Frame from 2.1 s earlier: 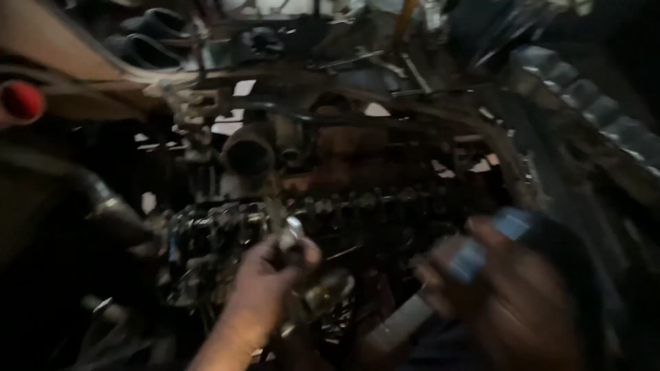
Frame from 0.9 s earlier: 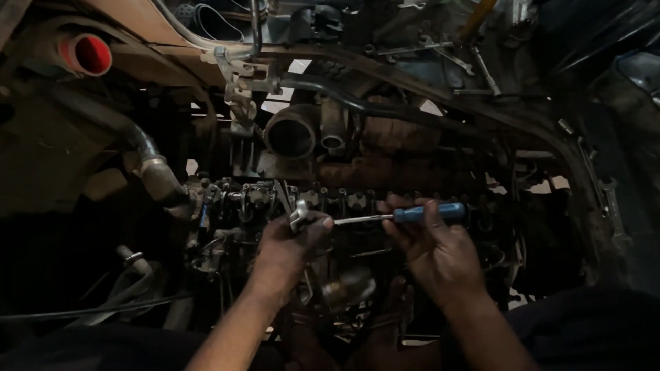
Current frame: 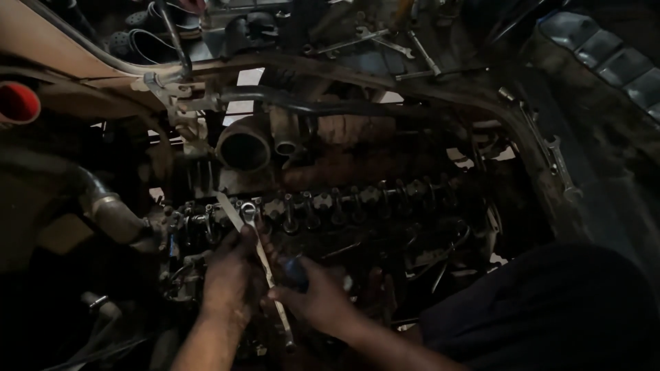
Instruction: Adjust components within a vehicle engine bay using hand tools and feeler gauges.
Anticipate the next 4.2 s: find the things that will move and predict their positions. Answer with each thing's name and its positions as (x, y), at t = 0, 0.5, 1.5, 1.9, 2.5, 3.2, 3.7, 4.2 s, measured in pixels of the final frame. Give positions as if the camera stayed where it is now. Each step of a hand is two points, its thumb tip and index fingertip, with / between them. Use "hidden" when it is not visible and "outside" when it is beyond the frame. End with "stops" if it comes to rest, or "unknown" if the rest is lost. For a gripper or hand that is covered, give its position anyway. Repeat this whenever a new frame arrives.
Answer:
blue-handled screwdriver: (295, 274) (297, 273) (314, 233) stops
silver offset ring wrench: (267, 270) (276, 257) (300, 232) (335, 232) stops
long metal feeler gauge strip: (233, 216) (265, 259) (245, 247) (245, 250) (240, 251) (248, 252) (263, 229) (253, 244)
long metal feeler gauge strip: (257, 248) (268, 259) (249, 246) (249, 249) (244, 250) (252, 251) (283, 252) (303, 232)
left hand: (247, 226)/(263, 224) (264, 231)/(262, 228) (250, 225)/(257, 223) (248, 224)/(255, 227) (244, 224)/(253, 226) (254, 228)/(260, 232) (280, 229)/(282, 229) (247, 227)/(232, 209)
right hand: (272, 288)/(279, 272) (283, 286)/(282, 271) (339, 233)/(333, 228) (339, 230)/(344, 230) (328, 245)/(323, 236) (345, 241)/(347, 236) (292, 290)/(295, 260) (300, 255)/(293, 255)

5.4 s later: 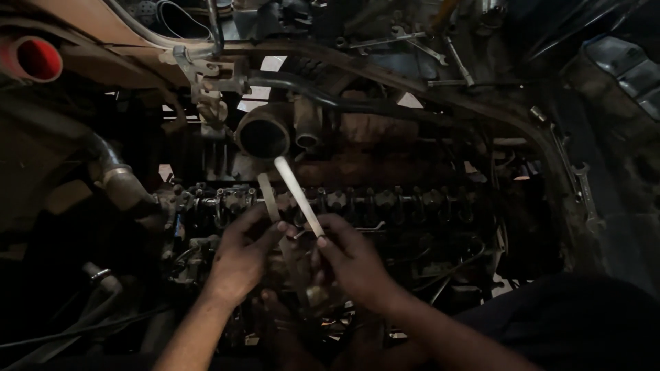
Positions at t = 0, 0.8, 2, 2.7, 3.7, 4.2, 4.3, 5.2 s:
long metal feeler gauge strip: (283, 235) (283, 228) (295, 230) (259, 223) (259, 229) (258, 232) stops
long metal feeler gauge strip: (318, 231) (317, 236) (307, 225) (267, 219) (266, 224) (266, 227) stops
left hand: (284, 225)/(287, 205) (289, 229)/(293, 206) (294, 203)/(292, 201) (249, 193)/(246, 193) (250, 198)/(254, 194) (249, 201)/(252, 194) (252, 200)/(254, 194) (256, 206)/(260, 197)
right hand: (318, 240)/(308, 225) (317, 246)/(308, 216) (317, 244)/(319, 229) (372, 241)/(375, 237) (356, 239)/(369, 230) (373, 245)/(377, 240) (370, 244)/(373, 238) (386, 242)/(384, 240)

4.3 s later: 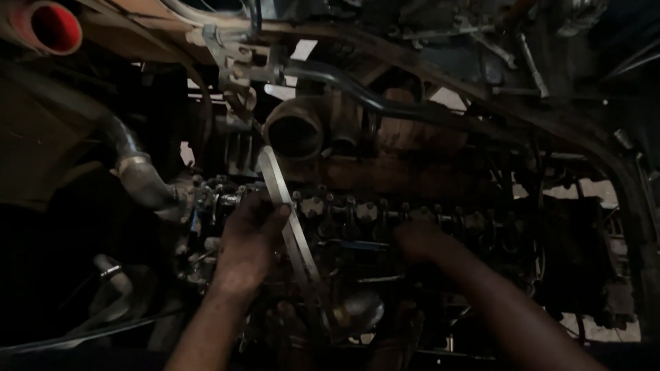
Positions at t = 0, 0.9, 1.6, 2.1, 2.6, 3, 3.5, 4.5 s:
blue-handled screwdriver: (371, 246) (371, 246) (384, 245) (331, 234) (347, 246) (345, 226) (402, 221) (413, 229)
silver offset ring wrench: (357, 243) (357, 243) (377, 249) (318, 241) (328, 237) (335, 228) (395, 236) (409, 248)
long metal feeler gauge strip: (291, 245) (293, 246) (295, 208) (298, 208) (302, 207) (306, 207) (285, 197) (358, 236)
long metal feeler gauge strip: (300, 239) (302, 243) (307, 209) hidden hidden hidden hidden hidden
left hand: (286, 209)/(288, 201) (289, 215)/(294, 204) (303, 222)/(308, 213) (317, 200)/(325, 229) (337, 220)/(352, 251) (358, 224)/(341, 232) (307, 211)/(317, 222) (369, 253)/(385, 255)
right hand: (399, 257)/(402, 251) (417, 257)/(415, 254) (399, 253)/(414, 261) (371, 282)/(375, 285) (357, 300)/(358, 276) (360, 307)/(372, 253) (383, 271)/(375, 264) (402, 259)/(381, 269)

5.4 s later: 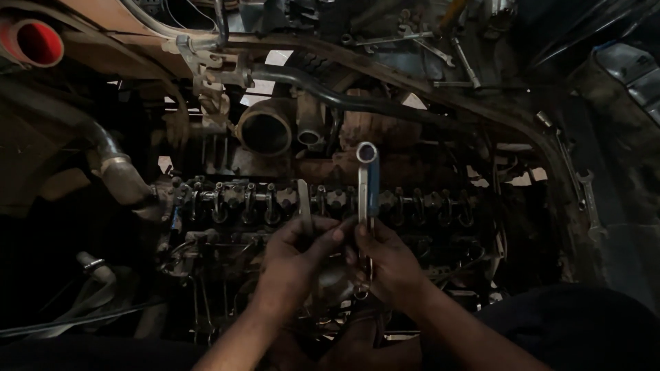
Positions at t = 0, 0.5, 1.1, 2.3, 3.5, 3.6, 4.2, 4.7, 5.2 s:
blue-handled screwdriver: (374, 206) (408, 197) (424, 206) (407, 196) (417, 209) (420, 203) (377, 225) (401, 200) (403, 223)
silver offset ring wrench: (364, 214) (408, 214) (428, 221) (396, 213) (404, 217) (408, 211) (366, 238) (389, 205) (390, 236)
long metal feeler gauge strip: (306, 214) (304, 211) (350, 225) (345, 241) (383, 192) (382, 187) (344, 241) (340, 248) (358, 252)
long metal feeler gauge strip: hidden hidden hidden (346, 241) (394, 189) (395, 184) (347, 241) stops
left hand: (337, 234)/(339, 228) (348, 246)/(349, 239) (376, 249)/(381, 255) (350, 204)/(362, 206) (401, 194)/(381, 180) (397, 193)/(385, 178) (363, 220)/(356, 220) (340, 254)/(334, 239) (356, 266)/(354, 260)
right hand: (362, 226)/(343, 234) (411, 229)/(403, 263) (429, 252)/(414, 284) (398, 204)/(386, 220) (400, 225)/(383, 222) (404, 218)/(388, 220) (361, 250)/(351, 250) (379, 222)/(372, 234) (386, 238)/(371, 247)

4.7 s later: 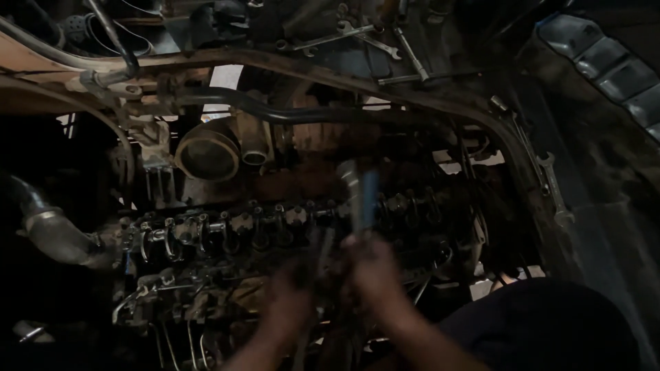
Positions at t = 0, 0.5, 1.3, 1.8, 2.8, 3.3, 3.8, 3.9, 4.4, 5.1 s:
blue-handled screwdriver: (369, 214) (374, 239) (350, 244) (336, 236) (337, 227) (331, 230) (318, 240) (314, 244) (304, 244) (293, 259)
silver offset ring wrench: (357, 222) (362, 255) (337, 258) (324, 248) (326, 244) (322, 246) (310, 256) (307, 259) (300, 258) (294, 277)
long metal feeler gauge strip: (312, 273) (332, 274) (309, 259) (294, 259) (295, 266) (298, 272) (294, 274) (289, 276) (269, 261) (254, 254)
long metal feeler gauge strip: (323, 266) (321, 263) (318, 259) (301, 259) (306, 267) (308, 272) (302, 274) (298, 276) (277, 260) (262, 254)
left hand: (312, 280)/(306, 264) (330, 291)/(330, 282) (316, 277)/(311, 255) (304, 261)/(308, 245) (301, 247)/(279, 231) (304, 252)/(303, 239) (299, 263)/(296, 249) (298, 262)/(292, 251) (276, 240)/(265, 226) (264, 245)/(258, 233)
right hand: (348, 241)/(343, 254) (356, 258)/(343, 270) (347, 257)/(329, 269) (330, 258)/(317, 262) (330, 252)/(317, 258) (324, 254)/(311, 262) (315, 265)/(306, 275) (310, 269)/(301, 276) (308, 269)/(301, 273) (301, 286)/(306, 275)

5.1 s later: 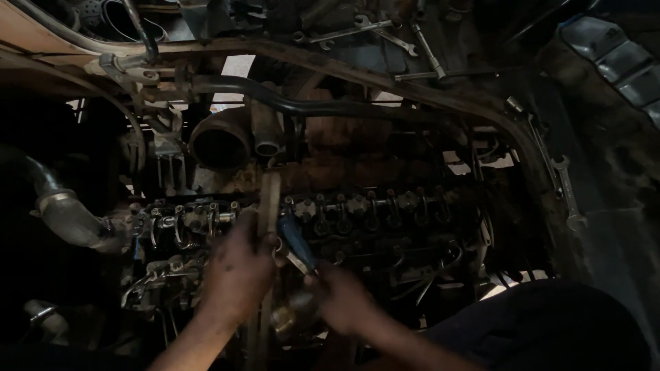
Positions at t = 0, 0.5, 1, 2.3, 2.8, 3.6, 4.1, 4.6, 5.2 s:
blue-handled screwdriver: (300, 249) (345, 214) (366, 222) (353, 186) (350, 187) (355, 198) (337, 219) (366, 240) (375, 199)
silver offset ring wrench: (301, 267) (344, 236) (364, 247) (355, 222) (351, 222) (352, 228) (340, 254) (364, 266) (370, 226)
long metal feeler gauge strip: (263, 242) (312, 252) (322, 261) (313, 256) (305, 279) hidden hidden hidden (247, 294)
long metal feeler gauge strip: (271, 242) (321, 252) (330, 262) (327, 257) (321, 275) (328, 282) (325, 299) (338, 298) (331, 259)
left hand: (273, 233)/(268, 222) (318, 262)/(318, 250) (322, 274)/(321, 264) (325, 246)/(329, 237) (325, 254)/(322, 247) (318, 298)/(312, 276) (316, 302)/(321, 284) (320, 313)/(321, 300) (320, 259)/(329, 247)
right hand: (308, 276)/(312, 266) (331, 241)/(324, 269) (350, 250)/(327, 268) (331, 230)/(325, 246) (325, 234)/(322, 246) (339, 231)/(332, 244) (319, 262)/(324, 278) (354, 265)/(343, 286) (350, 235)/(349, 257)

